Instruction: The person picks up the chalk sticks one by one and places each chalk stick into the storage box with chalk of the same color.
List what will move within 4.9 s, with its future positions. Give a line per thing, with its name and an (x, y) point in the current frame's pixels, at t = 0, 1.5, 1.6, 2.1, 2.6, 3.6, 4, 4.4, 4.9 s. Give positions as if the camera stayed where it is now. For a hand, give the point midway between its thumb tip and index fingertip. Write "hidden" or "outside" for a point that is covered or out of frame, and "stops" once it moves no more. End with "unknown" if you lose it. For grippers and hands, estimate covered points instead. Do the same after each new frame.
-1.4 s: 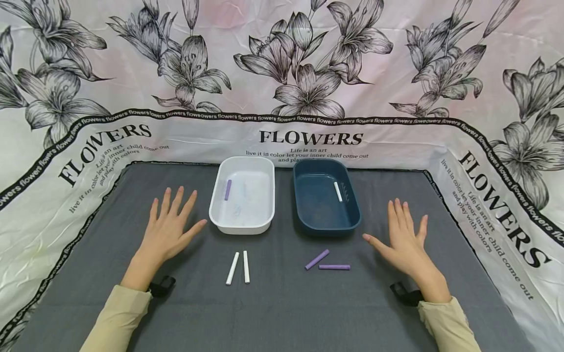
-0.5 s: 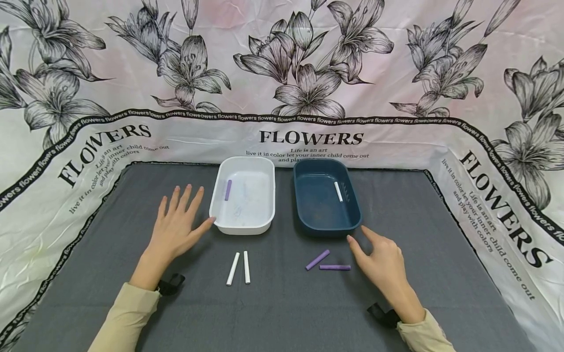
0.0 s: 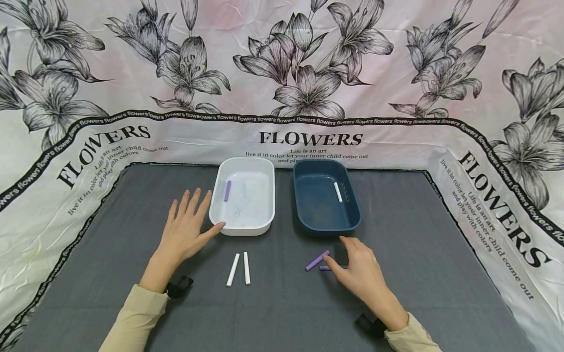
purple chalk stick: (317, 260) (316, 261) (314, 261) (306, 259) (298, 256) (272, 221) (269, 200) (258, 181) (242, 161)
right hand: (336, 246) (318, 256) (317, 255) (309, 254) (300, 251) (276, 217) (272, 197) (262, 179) (246, 159)

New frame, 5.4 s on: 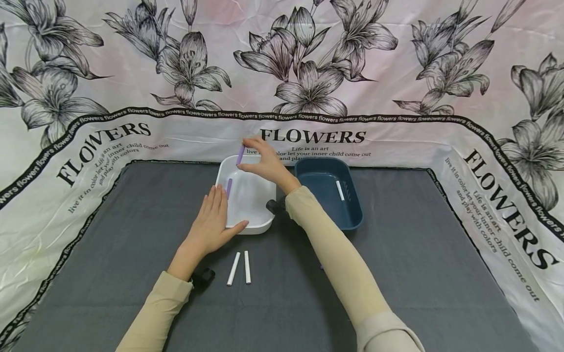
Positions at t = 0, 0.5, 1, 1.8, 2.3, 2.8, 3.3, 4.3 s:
purple chalk stick: (241, 155) (240, 165) (243, 177) (245, 184) (245, 185) stops
right hand: (245, 153) (246, 162) (247, 174) (249, 185) (249, 186) (249, 187) (247, 185) (250, 161)

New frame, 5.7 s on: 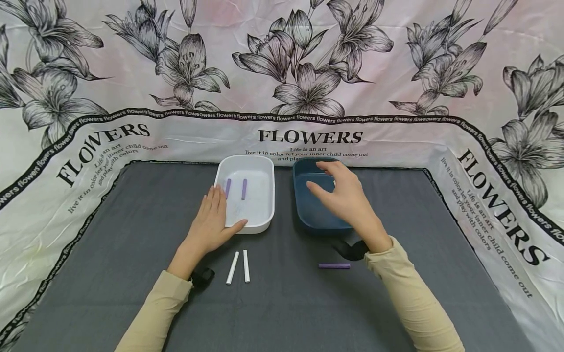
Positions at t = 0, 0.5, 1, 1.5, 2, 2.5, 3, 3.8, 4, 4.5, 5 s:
purple chalk stick: (334, 266) (334, 266) (334, 266) (334, 266) (331, 266) (322, 262) (323, 261) (318, 262) (316, 263) (307, 260) (291, 258)
right hand: (316, 174) (348, 196) (359, 228) (350, 254) (334, 261) (326, 256) (326, 263) (321, 262) (321, 261) (311, 256) (297, 255)

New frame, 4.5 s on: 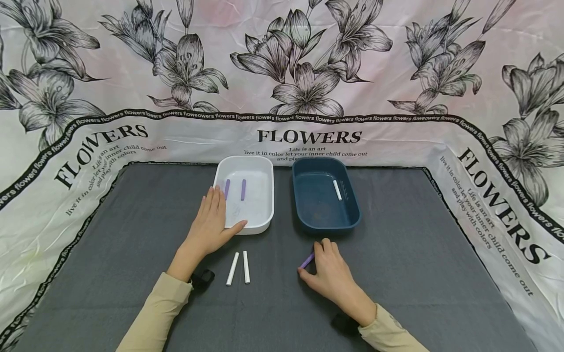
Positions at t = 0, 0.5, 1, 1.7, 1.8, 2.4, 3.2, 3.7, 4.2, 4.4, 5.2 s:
purple chalk stick: (308, 260) (294, 259) (279, 256) (271, 233) (271, 225) (263, 195) (260, 172) (265, 178) hidden hidden hidden
right hand: (311, 257) (297, 255) (282, 252) (275, 230) (274, 223) (268, 194) (263, 170) (268, 178) (269, 183) (266, 182) (261, 179)

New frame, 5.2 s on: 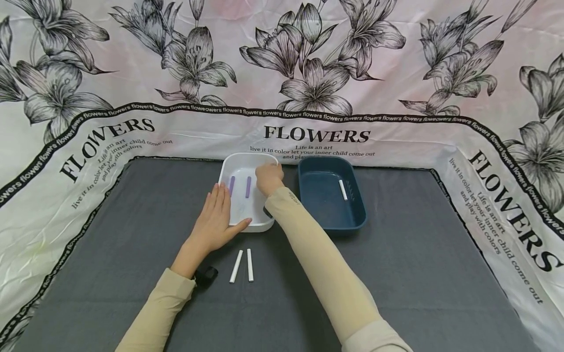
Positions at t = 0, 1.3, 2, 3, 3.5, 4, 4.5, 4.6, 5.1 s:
right hand: (266, 177) (267, 181) (268, 174) (289, 158) (326, 159) (364, 178) (364, 207) (362, 209) (357, 214)

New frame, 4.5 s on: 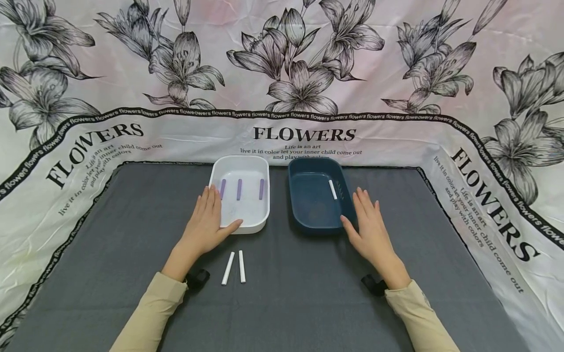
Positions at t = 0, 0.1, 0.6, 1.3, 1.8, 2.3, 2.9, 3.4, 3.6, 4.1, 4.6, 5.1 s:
white chalk stick: (241, 266) (241, 266) (241, 266) (241, 266) (241, 266) (242, 267) (245, 267) (254, 263) (258, 260) (266, 254) (275, 242) (284, 221)

